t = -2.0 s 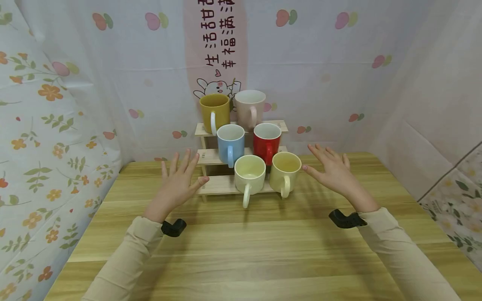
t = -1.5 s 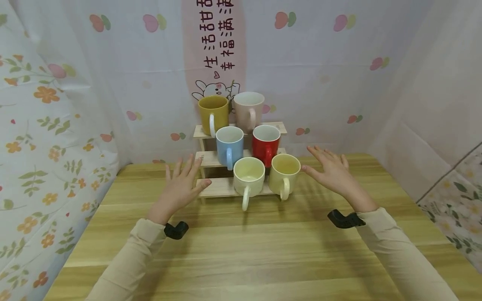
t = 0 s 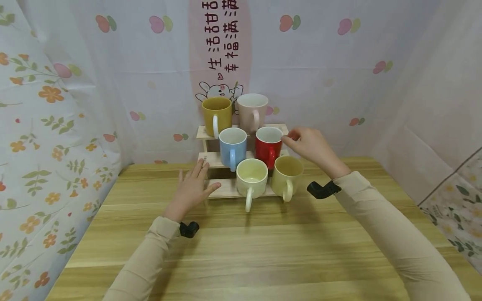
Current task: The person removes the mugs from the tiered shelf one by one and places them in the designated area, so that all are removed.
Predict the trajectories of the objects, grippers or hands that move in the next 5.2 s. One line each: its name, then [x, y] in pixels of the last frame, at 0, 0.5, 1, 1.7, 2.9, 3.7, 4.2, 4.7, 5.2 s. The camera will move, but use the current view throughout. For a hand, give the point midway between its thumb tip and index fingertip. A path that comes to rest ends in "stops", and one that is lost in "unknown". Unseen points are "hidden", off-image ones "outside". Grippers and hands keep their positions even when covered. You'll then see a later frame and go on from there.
pale pink mug: [252, 111] [252, 111] [252, 111] [251, 112] [250, 108] [279, 97] [302, 107] [307, 123] [302, 139]
right hand: [288, 139] [276, 131] [264, 123] [256, 121] [259, 113] [290, 101] [314, 112] [318, 127] [311, 144]

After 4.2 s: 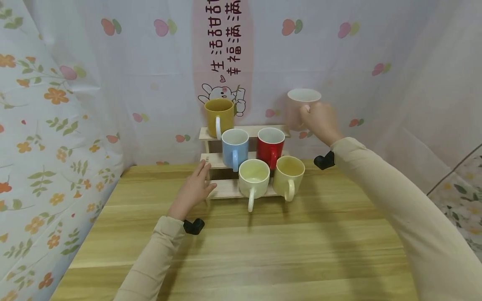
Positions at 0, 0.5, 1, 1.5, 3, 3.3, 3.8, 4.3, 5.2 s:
pale pink mug: [303, 110] [308, 125] [302, 140] [299, 151] [292, 154] stops
right hand: [315, 114] [319, 128] [311, 145] [307, 157] [298, 162] [301, 160] [308, 153] [309, 145] [296, 135]

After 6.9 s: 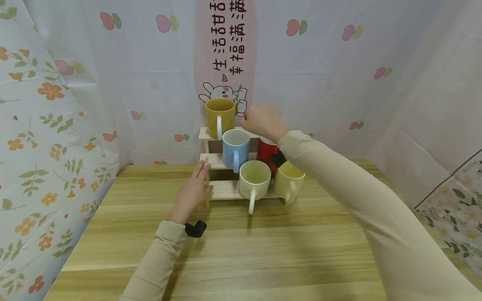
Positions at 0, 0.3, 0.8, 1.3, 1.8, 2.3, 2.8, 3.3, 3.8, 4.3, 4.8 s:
mustard yellow mug with white handle: [221, 117] [221, 117] [221, 117] [220, 117] [220, 117] [226, 101] [253, 101] [275, 102] [303, 106] [319, 121] [328, 141]
right hand: [248, 125] [239, 121] [223, 124] [219, 129] [221, 126] [230, 113] [259, 111] [282, 111] [306, 118] [325, 134] [334, 153]

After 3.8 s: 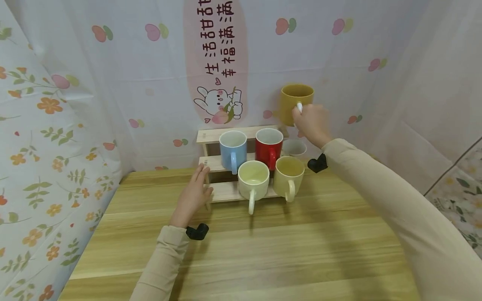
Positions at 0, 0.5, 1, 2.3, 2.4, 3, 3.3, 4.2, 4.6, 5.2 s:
mustard yellow mug with white handle: [296, 105] [315, 119] [326, 138] [317, 154] [317, 154] [317, 153] [315, 157] stops
right hand: [301, 116] [322, 132] [333, 151] [323, 166] [323, 167] [320, 169] [321, 167] [314, 155] [306, 152] [283, 155]

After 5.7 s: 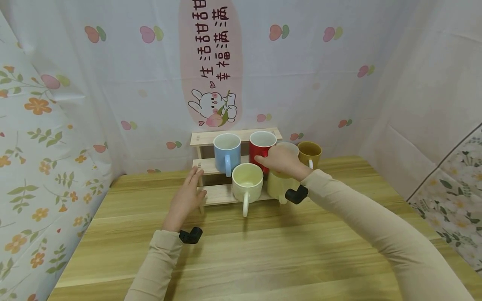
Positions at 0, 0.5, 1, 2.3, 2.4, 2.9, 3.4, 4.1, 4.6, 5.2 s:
red mug: [262, 150] [262, 150] [261, 149] [297, 137] [303, 138] [330, 151] [333, 159] [332, 164] [330, 160] [328, 156]
right hand: [267, 164] [270, 162] [271, 158] [309, 146] [316, 148] [342, 160] [344, 168] [340, 173] [332, 173] [336, 173]

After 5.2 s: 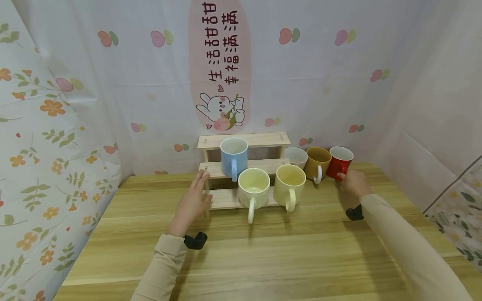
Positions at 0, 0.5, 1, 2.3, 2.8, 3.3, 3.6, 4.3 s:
right hand: [346, 180] [343, 179] [335, 175] [266, 171] [241, 169] [236, 173] [238, 171] [243, 162]

